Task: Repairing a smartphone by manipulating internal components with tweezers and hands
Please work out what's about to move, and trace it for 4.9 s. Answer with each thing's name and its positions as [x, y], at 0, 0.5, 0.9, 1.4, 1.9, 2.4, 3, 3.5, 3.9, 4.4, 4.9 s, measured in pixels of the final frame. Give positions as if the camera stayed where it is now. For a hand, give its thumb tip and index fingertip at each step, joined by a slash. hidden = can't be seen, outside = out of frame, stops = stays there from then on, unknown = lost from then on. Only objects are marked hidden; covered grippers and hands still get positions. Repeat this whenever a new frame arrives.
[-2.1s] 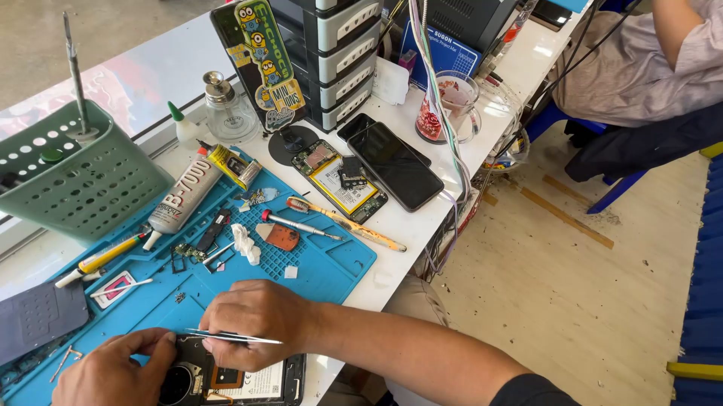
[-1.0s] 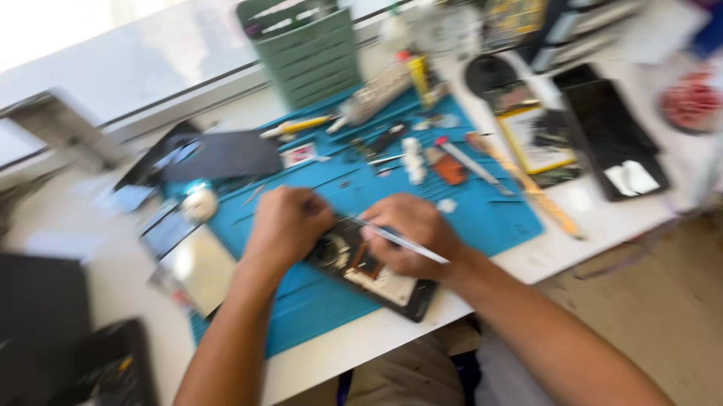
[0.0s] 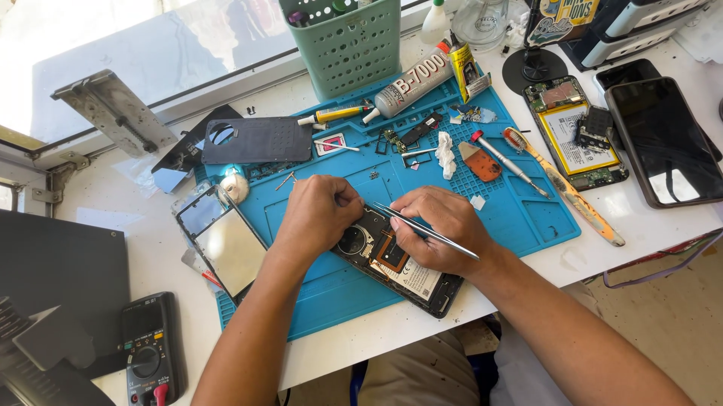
opened black smartphone with round camera ring: [395, 257] [397, 260] [400, 259] [406, 261] [401, 259] [401, 259] [401, 261] [405, 259] [399, 261] [394, 256] [394, 241]
metal tweezers: [427, 231] [428, 233] [430, 230] [433, 226] [433, 227] [431, 227] [433, 226] [440, 224] [454, 214] [423, 239] [431, 219]
left hand: [360, 205]/[359, 209] [357, 203]/[355, 209] [352, 195]/[353, 203] [381, 291]/[408, 250] [355, 208]/[353, 209] [350, 205]/[340, 216] [349, 182]/[333, 228] [372, 281]/[357, 198] [366, 287]/[351, 206] [362, 278]/[344, 201] [361, 252]/[354, 159]
right hand: [393, 217]/[405, 221] [395, 218]/[407, 221] [396, 215]/[408, 218] [398, 213]/[413, 214] [400, 213]/[412, 216] [400, 214]/[411, 218] [400, 213]/[413, 216] [409, 207]/[414, 209] [434, 201]/[418, 181] [393, 230]/[385, 213] [399, 211]/[394, 178]

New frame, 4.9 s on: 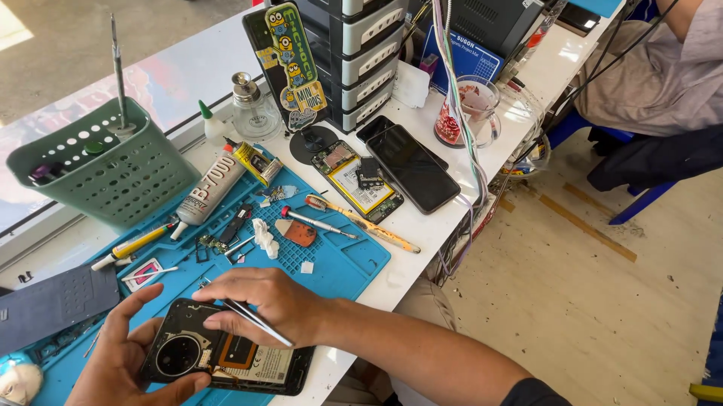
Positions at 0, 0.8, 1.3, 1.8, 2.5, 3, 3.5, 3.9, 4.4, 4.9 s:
opened black smartphone with round camera ring: [229, 350] [212, 335] [216, 351] [234, 353] [242, 352] [248, 357] [254, 363] [255, 362] [247, 358] [237, 348]
metal tweezers: [249, 315] [290, 310] [378, 285] [376, 315] [361, 350] [347, 358] [338, 363] [330, 356] [332, 349] [341, 352]
left hand: [202, 378]/[165, 285] [193, 321]/[209, 299] [234, 334]/[204, 345] [267, 350]/[222, 318] [279, 366]/[221, 331] [284, 361]/[225, 325] [291, 362]/[224, 328] [290, 363]/[231, 334] [284, 364]/[228, 327] [276, 362]/[232, 316]
right hand: [212, 325]/[195, 295] [234, 305]/[242, 273] [351, 276]/[341, 260] [346, 306]/[349, 292] [330, 343]/[335, 341] [316, 346]/[321, 344] [309, 336]/[315, 345] [302, 338]/[311, 342] [303, 336]/[309, 339] [310, 341]/[317, 341]

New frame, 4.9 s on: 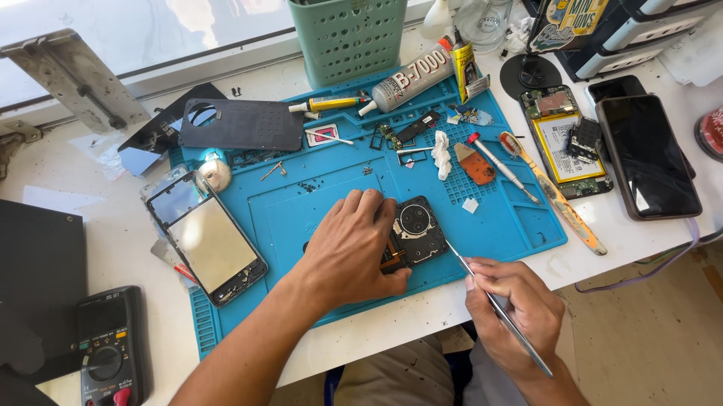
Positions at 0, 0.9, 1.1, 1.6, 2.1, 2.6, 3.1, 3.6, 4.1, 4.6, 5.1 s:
left hand: [411, 276]/[388, 213] [433, 269]/[408, 198] [434, 268]/[406, 202] [434, 268]/[407, 199] stops

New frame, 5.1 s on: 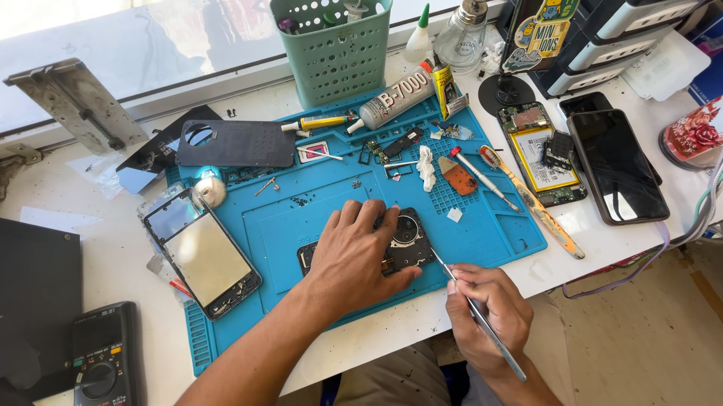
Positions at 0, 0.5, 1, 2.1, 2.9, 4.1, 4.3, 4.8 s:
metal tweezers: [478, 314] [480, 308] [473, 300] [471, 301] [504, 307] [472, 318] [464, 309] [471, 299]
left hand: [422, 274]/[396, 207] [421, 275]/[395, 208] [422, 274]/[395, 209] [421, 275]/[397, 207] [436, 283]/[435, 270] [428, 279]/[403, 210] [424, 281]/[400, 214] [423, 278]/[398, 217]
right hand: [451, 282]/[458, 292] [453, 281]/[459, 287] [449, 274]/[453, 282] [445, 278]/[450, 280] [469, 293]/[472, 292] [448, 281]/[455, 293] [441, 275]/[448, 286] [445, 270]/[451, 277]

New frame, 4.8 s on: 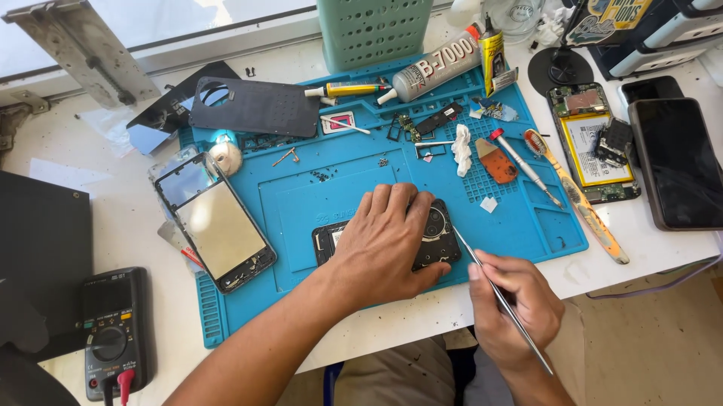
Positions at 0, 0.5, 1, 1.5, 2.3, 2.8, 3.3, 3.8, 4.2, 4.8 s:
metal tweezers: [502, 300] [505, 303] [494, 298] [491, 298] [487, 300] [487, 299] [503, 295] [505, 304] [502, 292] [535, 283]
left hand: [448, 271]/[428, 202] [449, 272]/[427, 204] [448, 271]/[428, 204] [450, 272]/[429, 202] [450, 269]/[428, 205] [450, 269]/[429, 202] [454, 271]/[431, 200] [452, 270]/[430, 202] [457, 271]/[433, 200] [455, 230]/[446, 228]
right hand: [475, 265]/[481, 274] [474, 267]/[479, 277] [466, 263]/[474, 274] [466, 258]/[479, 275] [461, 261]/[487, 285] [464, 260]/[489, 289] [478, 261]/[496, 273] [469, 266]/[485, 276] [469, 260]/[481, 267] [499, 249]/[508, 251]

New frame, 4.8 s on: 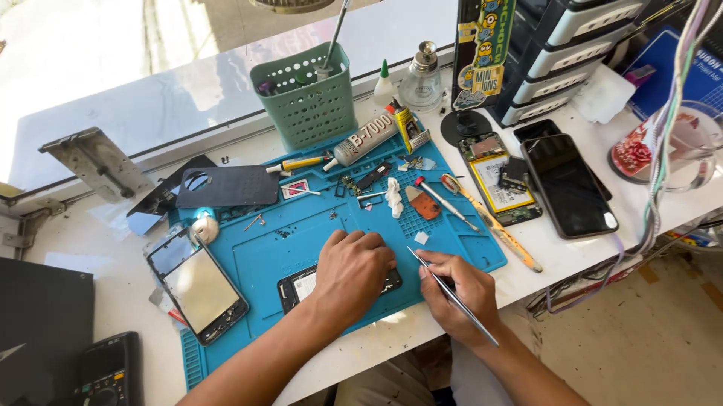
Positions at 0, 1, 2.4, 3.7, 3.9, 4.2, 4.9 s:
metal tweezers: [453, 295] [445, 302] [425, 314] [427, 325] [415, 333] [405, 323] [419, 311]
left hand: [396, 263]/[390, 263] [398, 300]/[372, 236] [394, 291]/[372, 240] [400, 295]/[370, 241] [400, 295]/[369, 243] stops
right hand: [421, 272]/[429, 273] [403, 280]/[415, 284] [392, 282]/[403, 287] [396, 291]/[408, 300] [391, 293]/[406, 309] [385, 283]/[394, 293] [395, 283]/[402, 292]

